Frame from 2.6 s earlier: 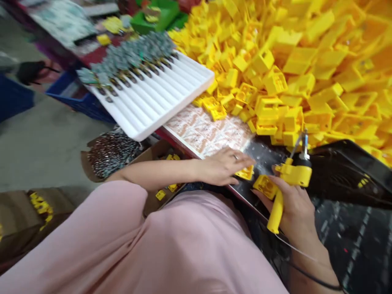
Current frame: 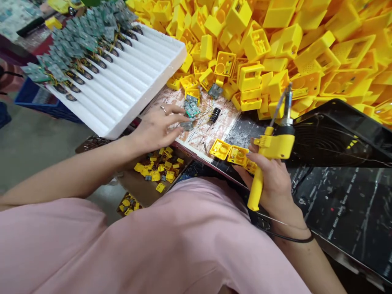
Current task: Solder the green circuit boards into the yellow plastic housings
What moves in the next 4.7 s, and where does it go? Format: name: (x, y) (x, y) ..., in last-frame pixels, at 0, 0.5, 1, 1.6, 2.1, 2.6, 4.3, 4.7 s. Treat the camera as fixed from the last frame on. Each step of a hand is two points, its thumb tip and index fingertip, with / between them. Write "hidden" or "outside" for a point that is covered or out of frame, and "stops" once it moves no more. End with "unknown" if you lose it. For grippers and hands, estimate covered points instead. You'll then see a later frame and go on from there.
yellow soldering gun: (271, 153) (254, 144) (262, 165) (274, 196) (275, 195) (284, 195) hidden (292, 197)
yellow plastic housing: (251, 164) (257, 164) (263, 164) stops
left hand: (182, 128)/(189, 118) (205, 136)/(205, 136) (215, 143)/(212, 145) (219, 139)/(215, 141) (219, 139)/(213, 142) (219, 140)/(215, 143) (215, 144)/(212, 146) (214, 144)/(211, 145)
right hand: (240, 164)/(245, 154) (228, 158)/(230, 147) unknown

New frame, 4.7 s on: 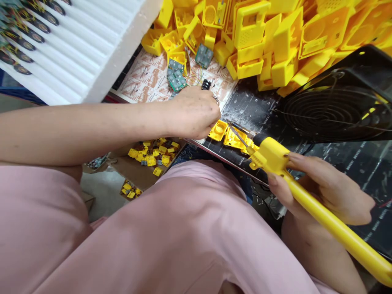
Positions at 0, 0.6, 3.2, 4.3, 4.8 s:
yellow soldering gun: (288, 178) (271, 179) hidden (281, 133) (353, 178)
yellow plastic housing: (218, 131) (218, 131) (218, 131) (210, 133) hidden
yellow plastic housing: (235, 138) (235, 138) (235, 138) (227, 132) (229, 132)
left hand: (205, 123)/(202, 125) (206, 123)/(202, 127) (174, 64)/(173, 69) (217, 120)/(215, 125) (221, 120)/(219, 124)
right hand: (261, 170)/(279, 153) (249, 172)/(266, 162) unknown

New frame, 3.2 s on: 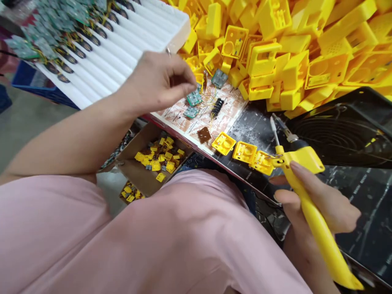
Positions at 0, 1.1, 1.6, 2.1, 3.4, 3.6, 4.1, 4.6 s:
yellow soldering gun: hidden (289, 153) (360, 202) hidden hidden (290, 195) (295, 200) hidden
yellow plastic housing: (244, 153) (237, 147) stops
left hand: (197, 87)/(194, 89) (228, 135)/(225, 139) (233, 136)/(229, 138) (228, 141)/(220, 142) (230, 134)/(226, 138) stops

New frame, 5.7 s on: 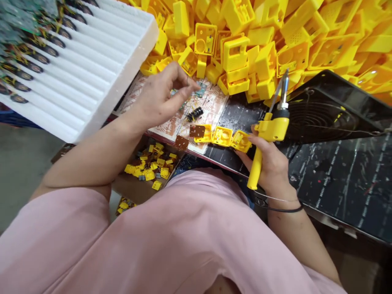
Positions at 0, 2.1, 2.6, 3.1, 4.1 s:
yellow soldering gun: (268, 137) hidden (278, 192) (283, 190) (294, 187)
yellow plastic housing: (241, 141) (232, 144) stops
bunch of wired green circuit boards: (195, 91) (189, 107) stops
left hand: (200, 89)/(187, 91) (223, 138)/(218, 142) (227, 141)/(219, 142) (222, 141)/(218, 139) (225, 132)/(222, 136)

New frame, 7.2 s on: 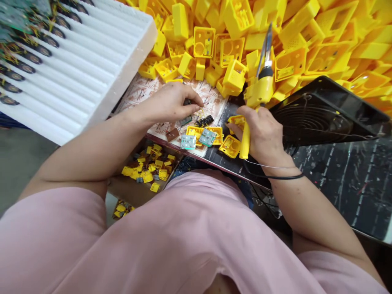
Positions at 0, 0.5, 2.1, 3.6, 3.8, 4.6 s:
yellow soldering gun: (256, 100) (261, 107) (334, 178) hidden hidden (294, 176)
yellow plastic housing: (236, 123) (238, 124) (234, 133) stops
left hand: (196, 108)/(200, 108) (199, 106)/(202, 105) (225, 124)/(224, 126) (229, 124)/(226, 126) (229, 129)/(229, 128) (227, 125)/(224, 131)
right hand: (231, 124)/(235, 111) (237, 134)/(239, 118) (314, 186)/(351, 154) unknown

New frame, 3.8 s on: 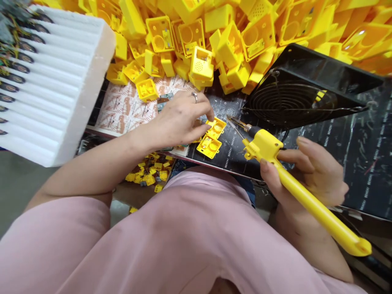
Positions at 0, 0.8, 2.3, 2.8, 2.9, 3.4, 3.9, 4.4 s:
yellow soldering gun: hidden (276, 167) (284, 168) (269, 136) (265, 130) (250, 97) (197, 84) (218, 91)
yellow plastic housing: (202, 65) (202, 65) (202, 65) (193, 56) (199, 95) (201, 106) (196, 112) (205, 118)
left hand: (209, 123)/(210, 122) (206, 120)/(207, 125) (204, 114)/(204, 111) (192, 77)/(200, 50) (195, 79)/(200, 79) (201, 91)/(201, 97) unknown

